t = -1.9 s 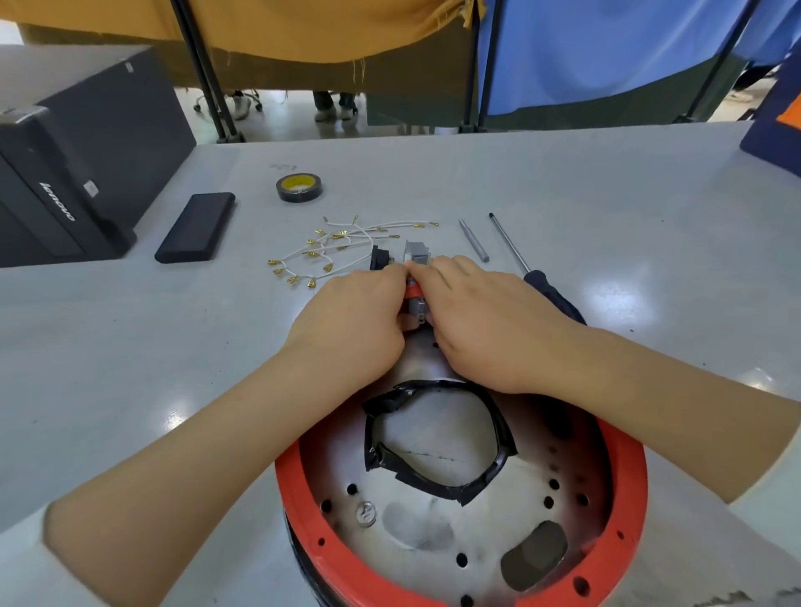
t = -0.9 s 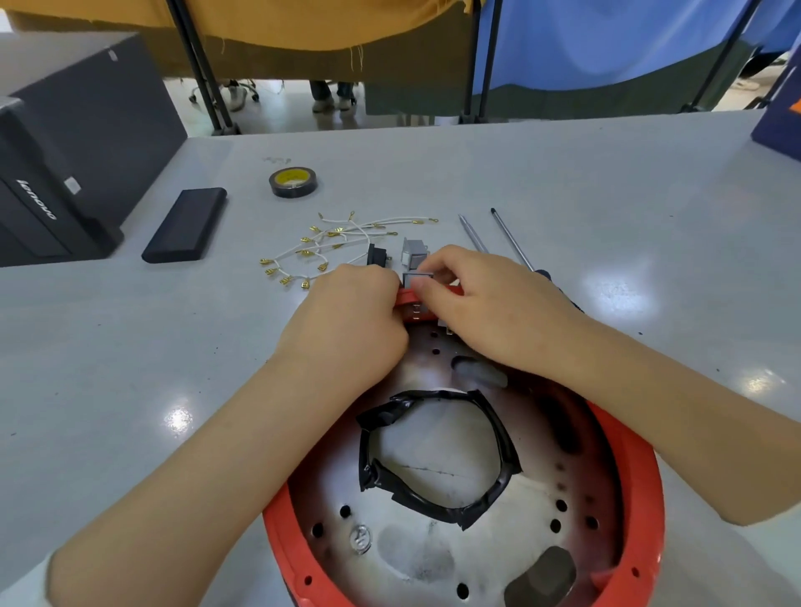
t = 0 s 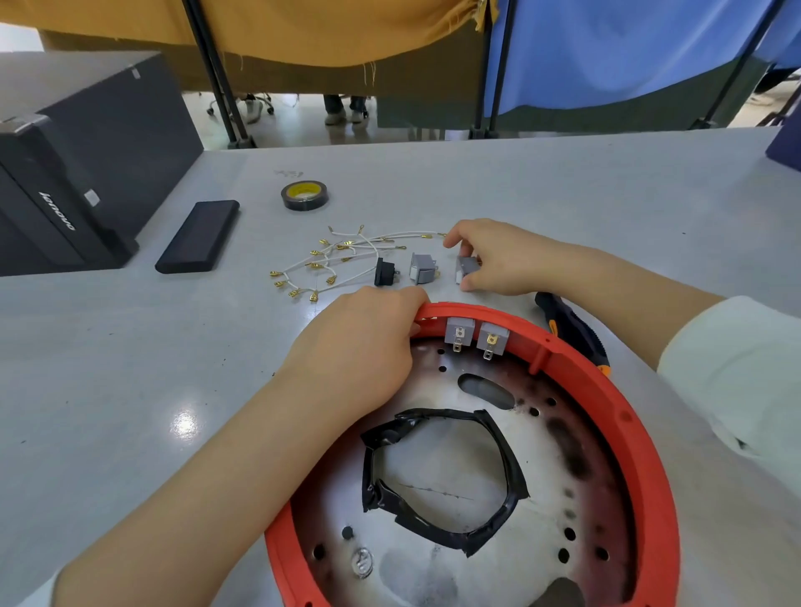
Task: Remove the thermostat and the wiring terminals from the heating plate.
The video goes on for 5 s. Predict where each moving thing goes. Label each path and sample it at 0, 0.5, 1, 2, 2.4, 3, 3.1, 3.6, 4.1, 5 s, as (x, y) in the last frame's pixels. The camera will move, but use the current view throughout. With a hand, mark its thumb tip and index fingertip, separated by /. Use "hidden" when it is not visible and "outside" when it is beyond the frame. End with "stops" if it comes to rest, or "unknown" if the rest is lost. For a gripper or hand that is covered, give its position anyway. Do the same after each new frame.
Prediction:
round metal heating plate with red housing: (468, 498) (470, 499) (467, 496) (471, 485) (474, 487) (473, 483) stops
gray terminal block: (467, 268) (442, 265) (426, 261) (436, 270) stops
gray terminal block: (459, 332) (459, 332) (459, 332) (439, 326) stops
gray terminal block: (423, 268) (423, 268) (400, 266) stops
small black socket: (386, 272) (386, 272) (368, 269) stops
left hand: (404, 314)/(411, 318) (404, 318)/(416, 321) (404, 318)/(415, 321) (429, 314)/(438, 292) (401, 316)/(408, 297) (410, 322)/(422, 289) (408, 324)/(418, 291) (405, 322)/(415, 292) (406, 322)/(414, 287) (407, 323)/(412, 285)
right hand: (457, 280)/(444, 242) (424, 284)/(417, 258) (408, 279)/(409, 245) (446, 318)/(425, 297) (445, 310)/(435, 305) (447, 322)/(424, 295) (447, 322)/(430, 301) (443, 319)/(428, 293) (447, 320)/(427, 296) (446, 317)/(427, 289)

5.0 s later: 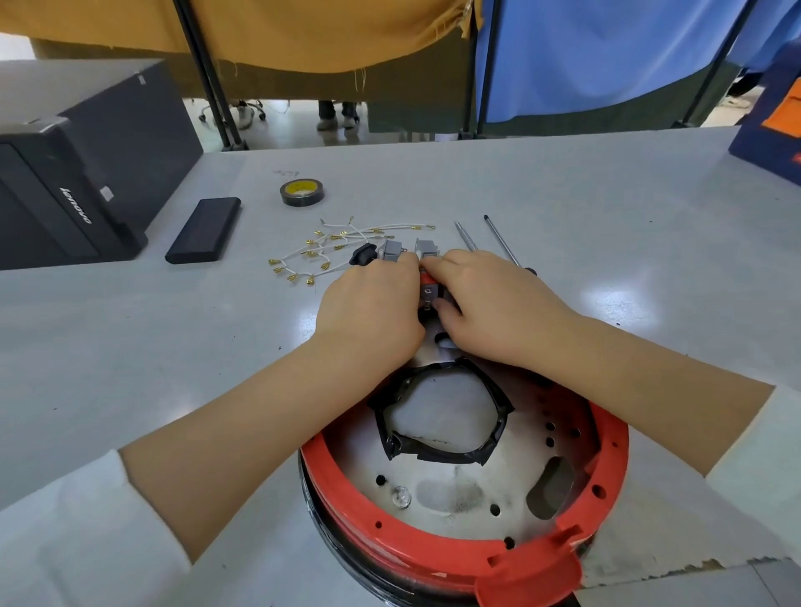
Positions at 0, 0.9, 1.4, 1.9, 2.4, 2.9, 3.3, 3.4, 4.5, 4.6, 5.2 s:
gray terminal block: (428, 294) (428, 291) (424, 269) (423, 255) (466, 239) (437, 246) (433, 254) (434, 254) (439, 249) stops
gray terminal block: (455, 293) (455, 293) (455, 293) (455, 293) (455, 293) (455, 293) (455, 293) (455, 293) (424, 296) stops
left hand: (399, 297)/(403, 264) (403, 297)/(404, 267) (395, 287)/(403, 260) (406, 289)/(424, 222) (428, 280)/(439, 273) (445, 265)/(438, 280) (435, 264)/(434, 279) (432, 264)/(430, 279) (403, 287)/(400, 279) (409, 288)/(411, 274) (400, 295)/(407, 268)
right hand: (434, 290)/(416, 266) (437, 285)/(420, 272) (433, 289)/(416, 269) (409, 273)/(416, 260) (458, 256)/(451, 239) (421, 263)/(416, 244) (419, 249)/(423, 230) (421, 242)/(423, 243) (430, 283)/(402, 273) (436, 290)/(400, 263) (430, 294)/(402, 271)

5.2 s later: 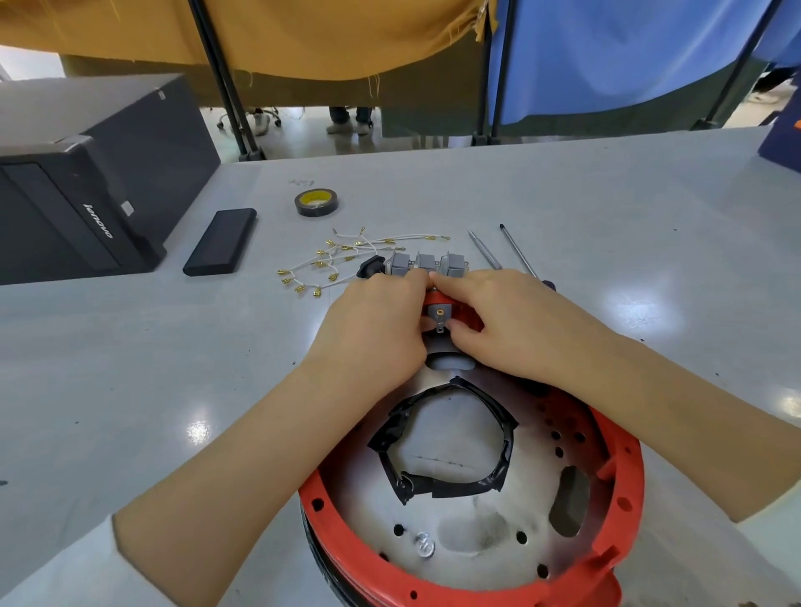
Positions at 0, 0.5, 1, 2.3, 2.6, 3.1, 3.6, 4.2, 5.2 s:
gray terminal block: (439, 314) (435, 313) (439, 315) (439, 315) (438, 314) (439, 314) (438, 312) (443, 294) (490, 255)
left hand: (414, 310)/(421, 283) (402, 314)/(417, 285) (418, 306)/(445, 278) (417, 309)/(427, 300) (409, 311)/(414, 303) (414, 309)/(427, 285) (404, 312)/(414, 296) (428, 309)/(443, 286) (444, 303)/(448, 306)
right hand: (444, 310)/(416, 286) (445, 308)/(422, 291) (448, 309)/(423, 258) (448, 303)/(425, 287) (451, 308)/(428, 289) (448, 310)/(420, 277) (446, 303)/(429, 283) (436, 296)/(437, 293) (487, 271)/(478, 250)

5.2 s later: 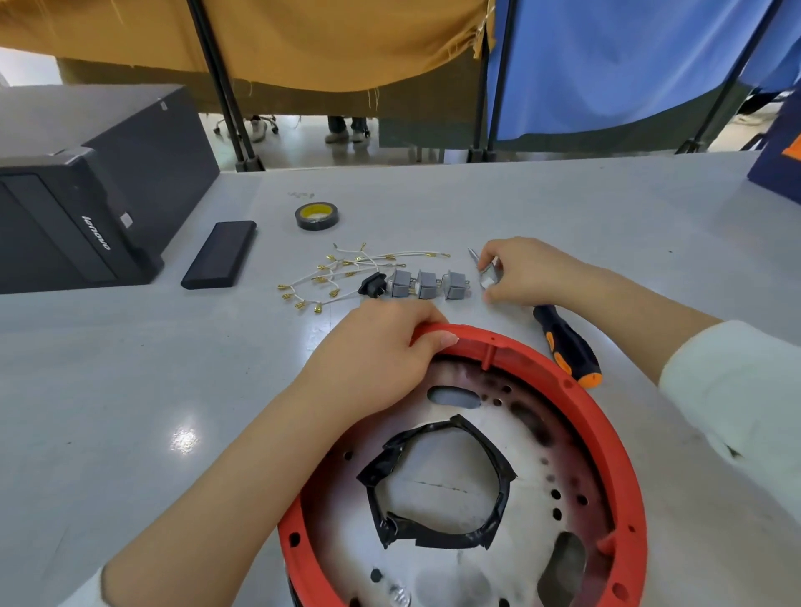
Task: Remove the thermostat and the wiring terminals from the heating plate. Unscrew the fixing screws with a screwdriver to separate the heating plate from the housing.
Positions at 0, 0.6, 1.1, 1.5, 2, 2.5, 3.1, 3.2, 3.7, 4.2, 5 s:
round metal heating plate with red housing: (459, 494) (453, 492) (439, 388) (440, 369) (445, 271) (463, 398) (455, 392) (450, 394) (432, 418) (442, 427) (454, 422)
navy and orange screwdriver: (548, 318) (548, 318) (548, 318) (548, 318) (548, 318) (548, 318) (548, 318) (548, 318) (554, 301) (615, 154) hidden
gray terminal block: (491, 275) (468, 283) hidden hidden hidden hidden hidden hidden (476, 276) (476, 276) hidden
left hand: (448, 328)/(451, 330) (445, 341)/(447, 332) (394, 239)/(410, 223) (379, 238)/(361, 187) (311, 167)/(321, 219) (315, 368)/(340, 287) (340, 315)/(365, 309) (341, 311)/(365, 305) (349, 302)/(369, 288) (382, 295)/(380, 251) (395, 263)/(428, 277)
right hand: (488, 292)/(478, 270) (453, 286)/(457, 276) (469, 250)/(462, 280) (458, 206)/(461, 233) (387, 219)/(413, 206) (429, 558)/(438, 532) (526, 294)/(504, 270) (524, 288)/(505, 268) (533, 321)/(550, 304) (545, 195)/(535, 195) (464, 85)/(470, 113)

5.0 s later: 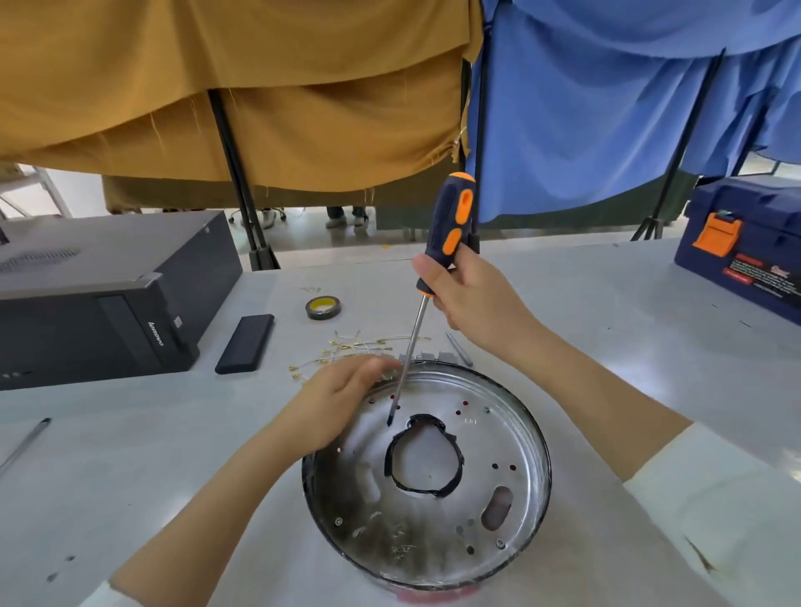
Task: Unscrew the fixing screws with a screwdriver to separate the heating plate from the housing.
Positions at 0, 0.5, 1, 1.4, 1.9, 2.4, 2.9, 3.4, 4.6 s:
round metal heating plate with red housing: (425, 471) (439, 470) stops
navy and orange screwdriver: (429, 278) (432, 289) (448, 300) (441, 286) (439, 287) (446, 285) (439, 285) (412, 284) (422, 282)
left hand: (380, 356)/(405, 364) (361, 376)/(383, 359) stops
right hand: (416, 255)/(421, 267) (418, 272)/(420, 275) (440, 280)/(439, 280) (432, 269)/(433, 265) (427, 273)/(429, 267) (435, 271)/(440, 261) (421, 277)/(427, 272) (391, 273)/(404, 271) (400, 267)/(410, 270)

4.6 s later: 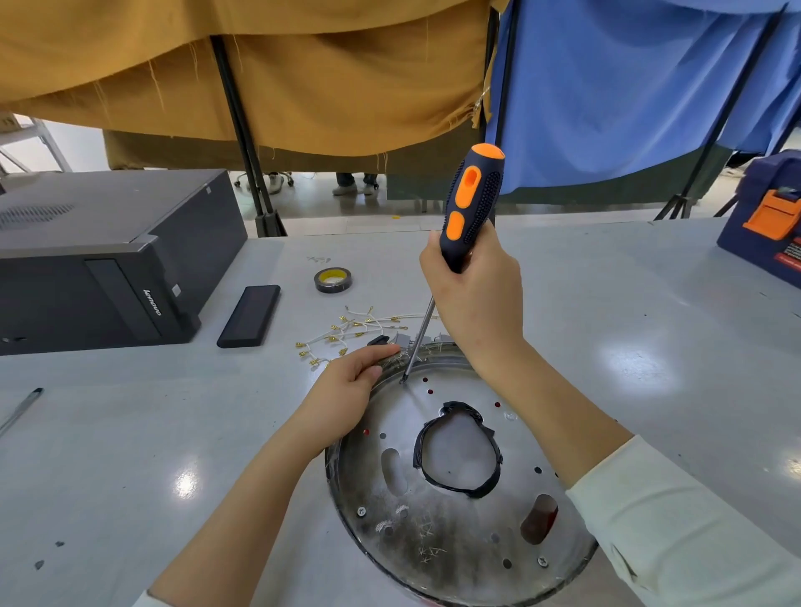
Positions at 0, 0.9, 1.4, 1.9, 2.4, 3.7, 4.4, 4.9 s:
navy and orange screwdriver: (452, 258) (441, 254) (433, 254) (396, 260) (399, 252) (411, 250) (410, 247) (401, 254)
left hand: (373, 363)/(400, 343) (404, 355)/(424, 357) (401, 359)/(420, 361) (401, 361)/(421, 361) (404, 357)/(418, 367) (408, 357)/(416, 366) (407, 357)/(420, 358) (393, 354)/(414, 337)
right hand: (428, 240)/(440, 243) (419, 235)/(432, 239) (411, 236)/(423, 237) (367, 247)/(394, 255) (374, 249)/(376, 251) (399, 242)/(397, 240) (391, 229)/(411, 233) (409, 221)/(377, 233)

